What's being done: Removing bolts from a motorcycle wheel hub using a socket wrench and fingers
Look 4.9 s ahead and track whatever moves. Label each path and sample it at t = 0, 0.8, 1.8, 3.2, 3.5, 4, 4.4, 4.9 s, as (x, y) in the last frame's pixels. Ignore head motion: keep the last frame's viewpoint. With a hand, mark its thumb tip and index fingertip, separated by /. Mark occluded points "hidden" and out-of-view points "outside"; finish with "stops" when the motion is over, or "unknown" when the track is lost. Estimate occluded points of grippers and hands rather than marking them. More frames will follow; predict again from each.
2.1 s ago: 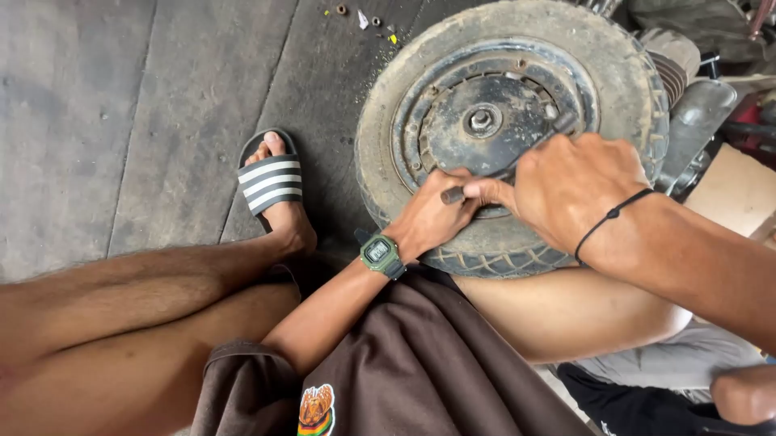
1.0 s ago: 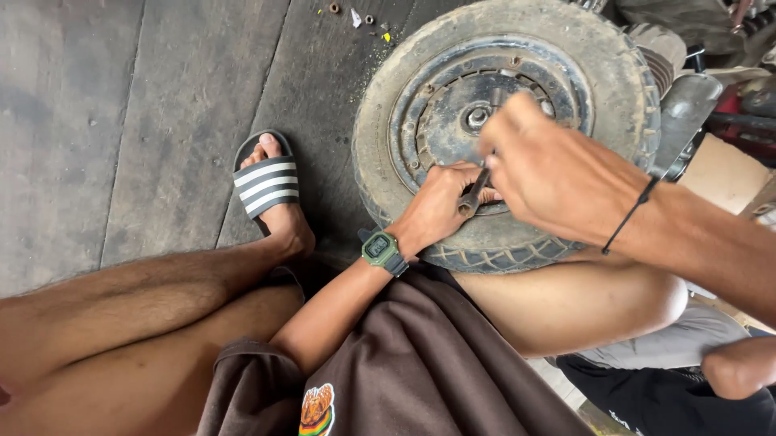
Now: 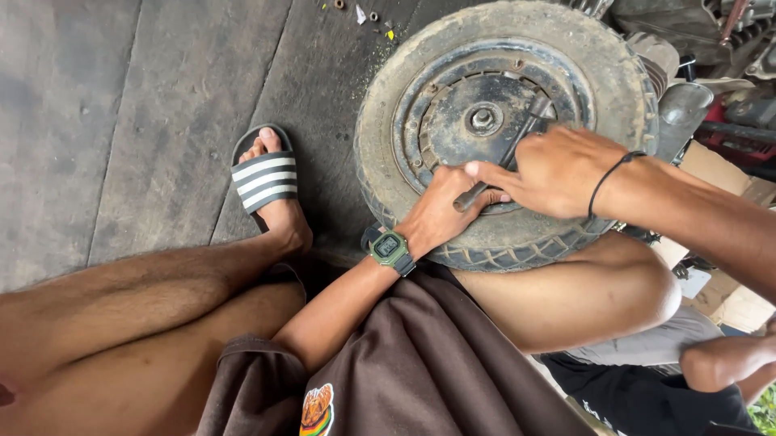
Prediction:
Y-shaped metal socket wrench: (503, 167) (488, 178) (489, 153) (474, 215) (499, 172) (479, 189) (501, 180) (493, 177)
left hand: (502, 195)/(505, 196) (494, 204)/(487, 211) (496, 194)/(502, 183) (479, 206)/(478, 208) (474, 198)/(485, 206) (496, 201)/(481, 206) (512, 205)/(497, 200) (511, 206)/(505, 179)
right hand: (475, 164)/(540, 201) (468, 203)/(487, 194) (532, 160)/(526, 171) (485, 198)/(491, 195) (470, 197)/(492, 187) (506, 195)/(486, 184) (503, 205)/(509, 184) (517, 161)/(503, 157)

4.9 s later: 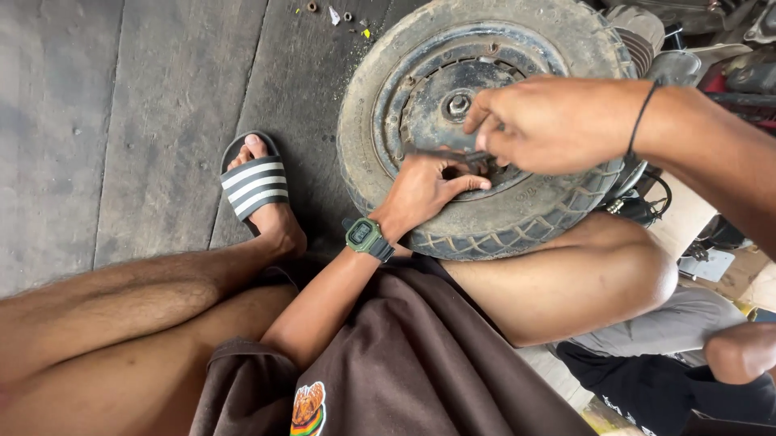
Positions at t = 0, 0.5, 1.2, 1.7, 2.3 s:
Y-shaped metal socket wrench: (467, 159) (460, 155) (476, 145) (467, 162) (529, 107)
left hand: (490, 188)/(484, 161) (489, 183)/(446, 178) (492, 180)/(485, 171) (507, 174)/(490, 174) (496, 179)/(498, 162)
right hand: (482, 138)/(473, 137) (455, 189)/(487, 154) (471, 178)/(484, 139) (480, 191)/(468, 132) (547, 85)/(540, 71)

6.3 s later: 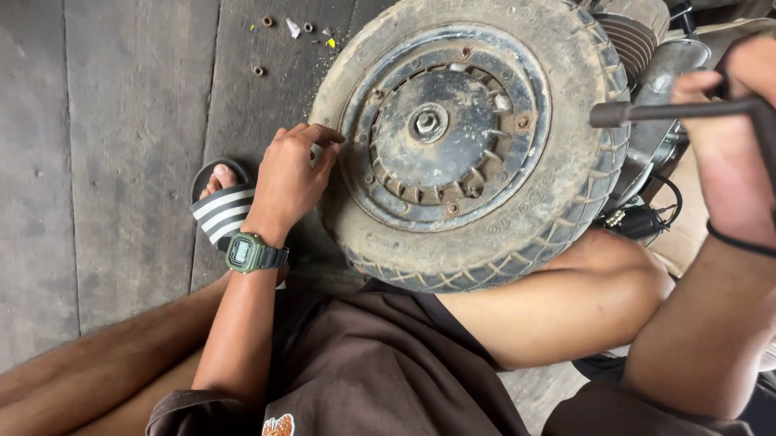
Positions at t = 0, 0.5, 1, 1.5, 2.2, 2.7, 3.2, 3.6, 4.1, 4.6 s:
Y-shaped metal socket wrench: (754, 108) (402, 119) (314, 149) (309, 146) (302, 139) (307, 154) (310, 156) (309, 158) (305, 166) (321, 157)
left hand: (333, 145)/(341, 139) (323, 169)/(335, 152) (345, 182)/(334, 188) (345, 184)/(337, 181) (333, 178)/(325, 182) (291, 153)/(283, 158) (298, 152)/(298, 152) (296, 151)/(300, 147) (310, 161)/(317, 162) (343, 181)/(341, 184)
right hand: outside (377, 62)/(388, 77) (274, 130)/(270, 137) (308, 170)/(330, 165) (287, 155)/(294, 145) (308, 152)/(304, 148) (311, 166)/(300, 157) (309, 169)/(299, 165) (313, 188)/(309, 184) (309, 181)/(303, 172)

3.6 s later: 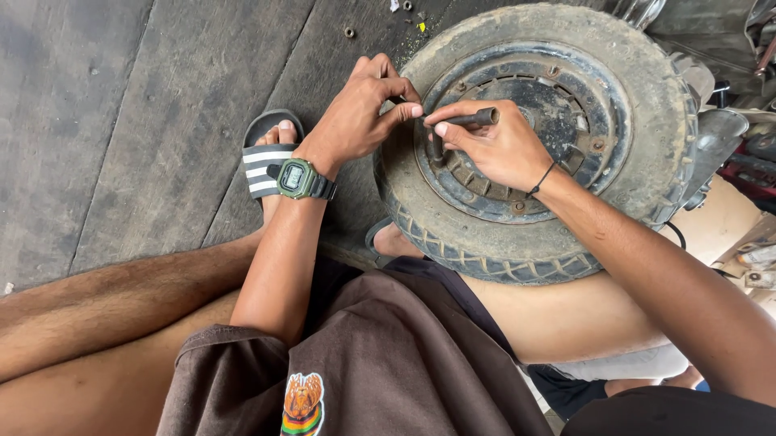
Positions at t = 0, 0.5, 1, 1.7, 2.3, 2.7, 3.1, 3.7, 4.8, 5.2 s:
Y-shaped metal socket wrench: (434, 120) (420, 127) (434, 123) (428, 121) (435, 127) (429, 135) (419, 133) (418, 130) (450, 126) (444, 118)
left hand: (424, 109)/(418, 108) (424, 124)/(424, 127) (436, 152)/(429, 156) (407, 99)/(416, 72) (442, 159)/(432, 153) (433, 156)/(425, 158) (431, 156)/(410, 163) (420, 106)/(396, 128) (420, 155)/(409, 166) (471, 44)/(497, 82)
right hand: (440, 129)/(426, 124) (428, 149)/(421, 145) (432, 141)/(427, 131) (435, 133)/(427, 137) (444, 140)/(427, 143) (438, 164)/(429, 149) (432, 150)/(443, 156) (435, 141)/(440, 153) (430, 141)/(426, 136) (428, 174)/(438, 148)

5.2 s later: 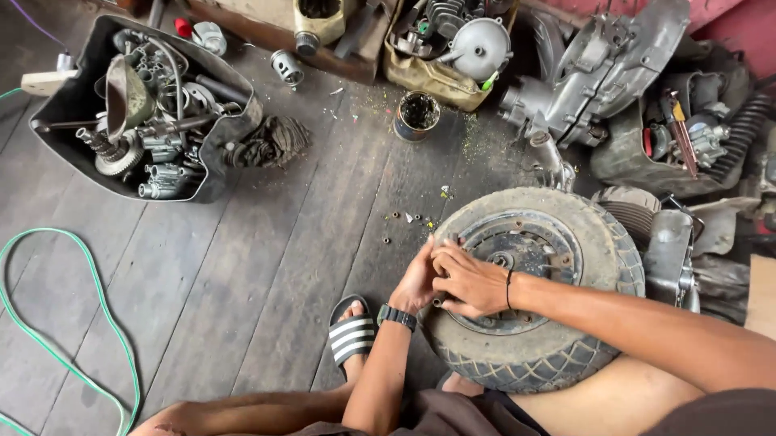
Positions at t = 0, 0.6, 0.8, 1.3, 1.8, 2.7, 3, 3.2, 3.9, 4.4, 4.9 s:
Y-shaped metal socket wrench: (439, 272) (433, 273) (438, 283) (447, 289) (442, 309) (445, 279) (442, 280) (437, 282) (426, 299) stops
left hand: (438, 231)/(463, 245) (419, 240)/(435, 250) (395, 266)/(410, 275) (462, 319)/(442, 283) (434, 332)/(437, 331) (444, 301)/(444, 292) (451, 298)/(453, 292) (451, 293)/(453, 289) (445, 300)/(449, 298) (442, 303)/(445, 300) (446, 298)/(445, 306)
right hand: (442, 309)/(442, 291) (435, 301)/(443, 299) (451, 275)/(440, 263) (410, 275)/(418, 281) (416, 283)/(414, 259) (409, 315)/(418, 320) (417, 318)/(438, 274) (436, 314)/(430, 268) (407, 293)/(430, 294) (406, 294)/(446, 286) (404, 289)/(448, 273)

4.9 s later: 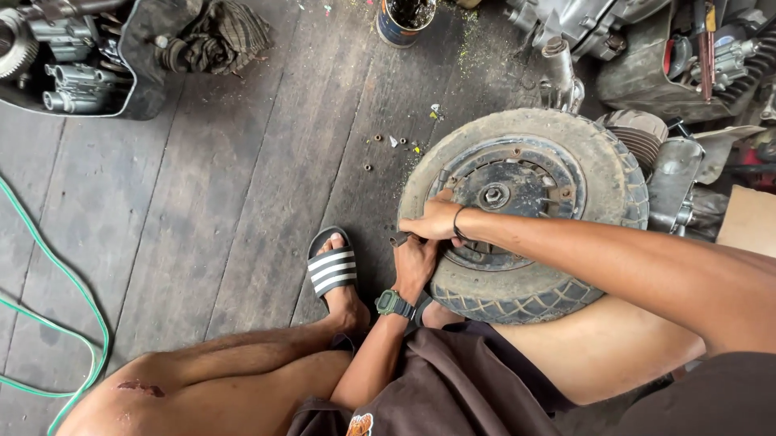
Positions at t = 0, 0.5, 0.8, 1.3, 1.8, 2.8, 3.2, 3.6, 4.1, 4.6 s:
Y-shaped metal socket wrench: (412, 235) (404, 224) (415, 193) (430, 202) (436, 207) (429, 221) (434, 221) (429, 223) (429, 219) (429, 225)
left hand: (434, 230)/(432, 238) (433, 227)/(437, 229) (415, 215)/(414, 220) (441, 217)/(443, 204) (443, 220)/(445, 209) (442, 225)/(433, 233) (444, 235)/(438, 241) (445, 226)/(444, 233) (423, 225)/(418, 237) (442, 227)/(441, 232)
right hand: (393, 224)/(439, 205) (415, 228)/(423, 232) (439, 208)/(443, 213) (454, 205)/(451, 198) (454, 209)/(451, 203) (412, 186)/(430, 202) (395, 236)/(404, 235) (455, 211)/(450, 202) (382, 243)/(391, 242) (420, 199)/(426, 177)

